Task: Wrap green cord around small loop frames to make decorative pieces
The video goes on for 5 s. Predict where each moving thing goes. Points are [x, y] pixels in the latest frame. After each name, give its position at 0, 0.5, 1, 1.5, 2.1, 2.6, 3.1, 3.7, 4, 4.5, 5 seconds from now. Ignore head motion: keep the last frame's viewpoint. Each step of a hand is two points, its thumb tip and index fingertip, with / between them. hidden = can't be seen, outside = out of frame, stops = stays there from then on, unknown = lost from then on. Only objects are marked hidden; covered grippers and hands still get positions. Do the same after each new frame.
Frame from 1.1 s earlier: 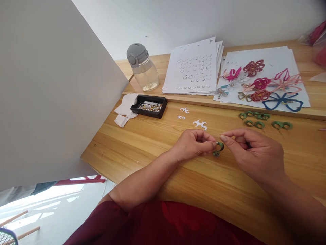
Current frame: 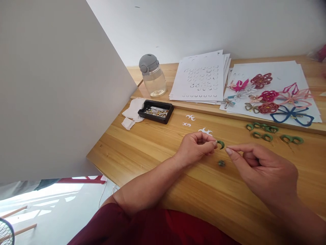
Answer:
green cord-wrapped loop frame: [221, 144] [226, 153] [227, 155] [227, 154] [228, 155] [220, 140] [224, 155] [227, 158] [227, 159] [228, 158] [223, 143]
left hand: [225, 144]/[214, 143] [232, 154]/[218, 151] [233, 156]/[219, 153] [234, 156]/[219, 153] [234, 156]/[220, 153] [223, 140]/[213, 140] [233, 158]/[219, 153] [231, 160]/[220, 156] [230, 160]/[220, 156] [232, 161]/[221, 157] [227, 143]/[215, 143]
right hand: [230, 149]/[229, 148] [230, 146]/[230, 146] [230, 146]/[229, 146] [230, 146]/[229, 146] [225, 145]/[226, 148] [213, 157]/[213, 159] [227, 151]/[225, 149] [226, 148]/[225, 148] [226, 148]/[225, 149] [226, 147]/[226, 148] [215, 152]/[221, 158]

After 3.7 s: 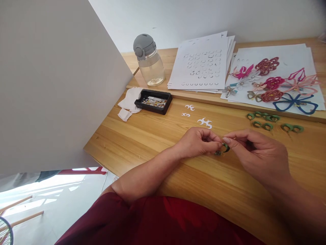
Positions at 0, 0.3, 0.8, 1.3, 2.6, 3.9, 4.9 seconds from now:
green cord-wrapped loop frame: [226, 147] [226, 148] [228, 147] [223, 133] [226, 147] [225, 144] [229, 144]
left hand: [230, 149]/[219, 145] [230, 149]/[219, 146] [232, 150]/[220, 146] [227, 132]/[214, 132] [230, 148]/[219, 146] [232, 145]/[219, 142] [237, 143]/[225, 141]
right hand: [226, 137]/[224, 138] [225, 137]/[224, 138] [225, 136]/[226, 138] [215, 141]/[220, 147] [227, 137]/[226, 137] [230, 137]/[228, 137] [232, 135]/[231, 134]

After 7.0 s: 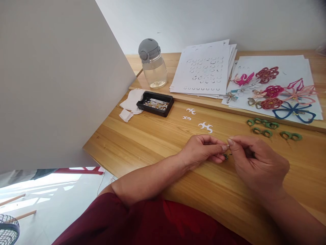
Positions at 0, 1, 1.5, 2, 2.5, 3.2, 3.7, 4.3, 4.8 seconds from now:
green cord-wrapped loop frame: [229, 149] [228, 149] [228, 150] [228, 151] [228, 151] [222, 135] [222, 137] [230, 152] [221, 134]
left hand: [239, 147]/[225, 147] [231, 143]/[224, 147] [236, 146]/[224, 148] [237, 145]/[224, 147] [237, 149]/[223, 149] [224, 131]/[215, 135] [226, 135]/[215, 137] [236, 152]/[223, 150] [225, 130]/[215, 134]
right hand: [232, 141]/[231, 140] [232, 141]/[230, 140] [231, 141]/[229, 140] [230, 141]/[229, 139] [226, 139]/[227, 140] [217, 149]/[216, 146] [225, 150]/[222, 150] [230, 139]/[231, 138] [216, 150]/[214, 148]

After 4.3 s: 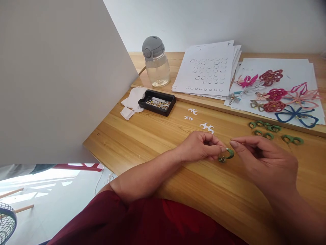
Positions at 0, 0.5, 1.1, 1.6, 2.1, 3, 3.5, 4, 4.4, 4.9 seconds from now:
green cord-wrapped loop frame: [231, 153] [223, 135] [227, 148] [232, 151] [223, 137] [226, 141] [226, 145] [230, 150] [232, 149] [224, 136]
left hand: [237, 154]/[224, 151] [227, 131]/[216, 135] [233, 147]/[221, 146] [237, 152]/[224, 148] [228, 135]/[215, 136] [231, 140]/[218, 140] [235, 144]/[219, 143] [236, 151]/[222, 148] [235, 148]/[224, 147] [228, 134]/[216, 135]
right hand: [231, 141]/[232, 140] [217, 151]/[215, 149] [235, 144]/[234, 142] [227, 142]/[228, 144] [217, 153]/[217, 154] [230, 146]/[227, 145] [233, 144]/[232, 141] [233, 142]/[234, 139] [230, 142]/[228, 142] [217, 154]/[214, 153]

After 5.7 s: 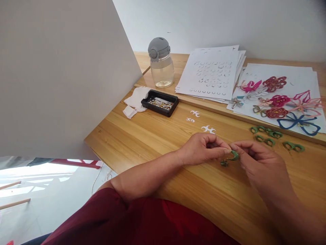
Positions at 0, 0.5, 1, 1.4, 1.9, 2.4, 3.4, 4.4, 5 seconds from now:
green cord-wrapped loop frame: [235, 154] [226, 140] [230, 155] [232, 157] [232, 157] [228, 143] [226, 141] [227, 142] [229, 147]
left hand: [242, 156]/[227, 152] [225, 137]/[219, 138] [233, 154]/[224, 153] [232, 155]/[224, 155] [231, 154]/[224, 155] [231, 140]/[219, 141] [228, 138]/[218, 140] [227, 142]/[220, 140] [229, 147]/[223, 146]
right hand: [229, 146]/[230, 149] [216, 157]/[216, 160] [234, 147]/[235, 146] [233, 145]/[233, 145] [232, 145]/[233, 145] [216, 152]/[219, 157] [219, 156]/[216, 154] [234, 145]/[231, 144] [234, 147]/[232, 152]

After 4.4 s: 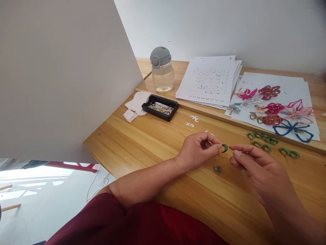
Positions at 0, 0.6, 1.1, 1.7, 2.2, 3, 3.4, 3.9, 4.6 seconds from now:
green cord-wrapped loop frame: [225, 148] [227, 152] [227, 150] [227, 150] [228, 151] [228, 154] [228, 154] [229, 154] [226, 151]
left hand: [225, 147]/[219, 146] [227, 152]/[221, 151] [233, 148]/[220, 147] [231, 148]/[220, 147] [233, 151]/[222, 150] [234, 151]/[223, 151] [235, 150]/[222, 151] [235, 152]/[223, 153] [233, 150]/[221, 150]
right hand: [232, 151]/[229, 149] [232, 153]/[231, 157] [234, 149]/[221, 152] [229, 152]/[224, 155] [231, 154]/[229, 160] [230, 153]/[219, 156] [230, 153]/[218, 158] [230, 154]/[218, 157] [227, 154]/[229, 154]

